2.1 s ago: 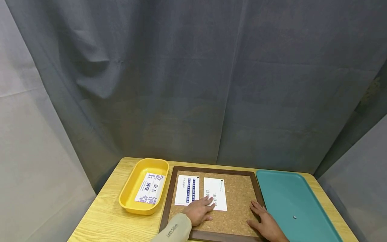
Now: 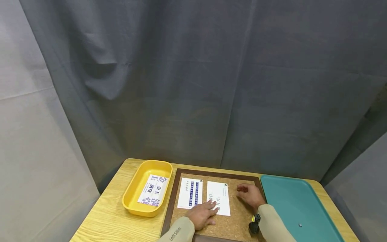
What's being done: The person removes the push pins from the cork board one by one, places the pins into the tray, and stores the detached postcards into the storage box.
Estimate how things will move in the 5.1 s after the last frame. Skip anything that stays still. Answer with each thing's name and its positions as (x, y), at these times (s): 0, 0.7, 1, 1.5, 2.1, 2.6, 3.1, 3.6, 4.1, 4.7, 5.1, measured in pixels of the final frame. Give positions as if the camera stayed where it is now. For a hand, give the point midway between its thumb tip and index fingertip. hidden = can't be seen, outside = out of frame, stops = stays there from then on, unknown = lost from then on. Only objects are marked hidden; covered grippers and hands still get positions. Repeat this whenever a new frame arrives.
right hand: (242, 188) (237, 181) (234, 182) (230, 182) stops

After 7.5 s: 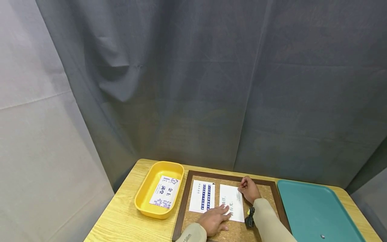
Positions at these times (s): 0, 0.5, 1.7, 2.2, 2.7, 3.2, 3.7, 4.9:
right hand: (245, 185) (245, 184) (249, 184) (255, 186) (266, 192) (283, 199) (301, 213) (319, 228)

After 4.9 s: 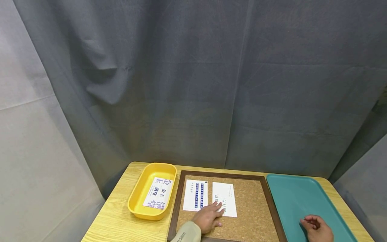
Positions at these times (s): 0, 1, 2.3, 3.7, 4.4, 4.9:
right hand: (306, 217) (306, 217) (306, 216) (286, 209) (272, 206) (264, 204)

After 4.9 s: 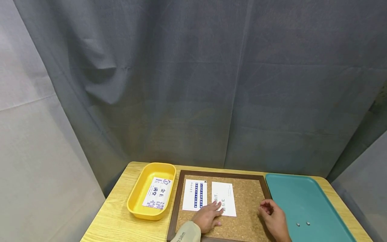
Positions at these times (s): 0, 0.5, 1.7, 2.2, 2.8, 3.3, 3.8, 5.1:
right hand: (263, 203) (254, 201) (233, 211) stops

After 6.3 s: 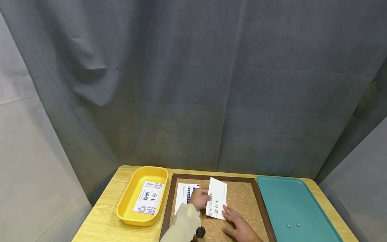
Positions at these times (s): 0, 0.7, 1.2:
white postcard with gray-green characters: (216, 198) (206, 193) (192, 183)
left hand: (217, 193) (205, 186) (190, 177)

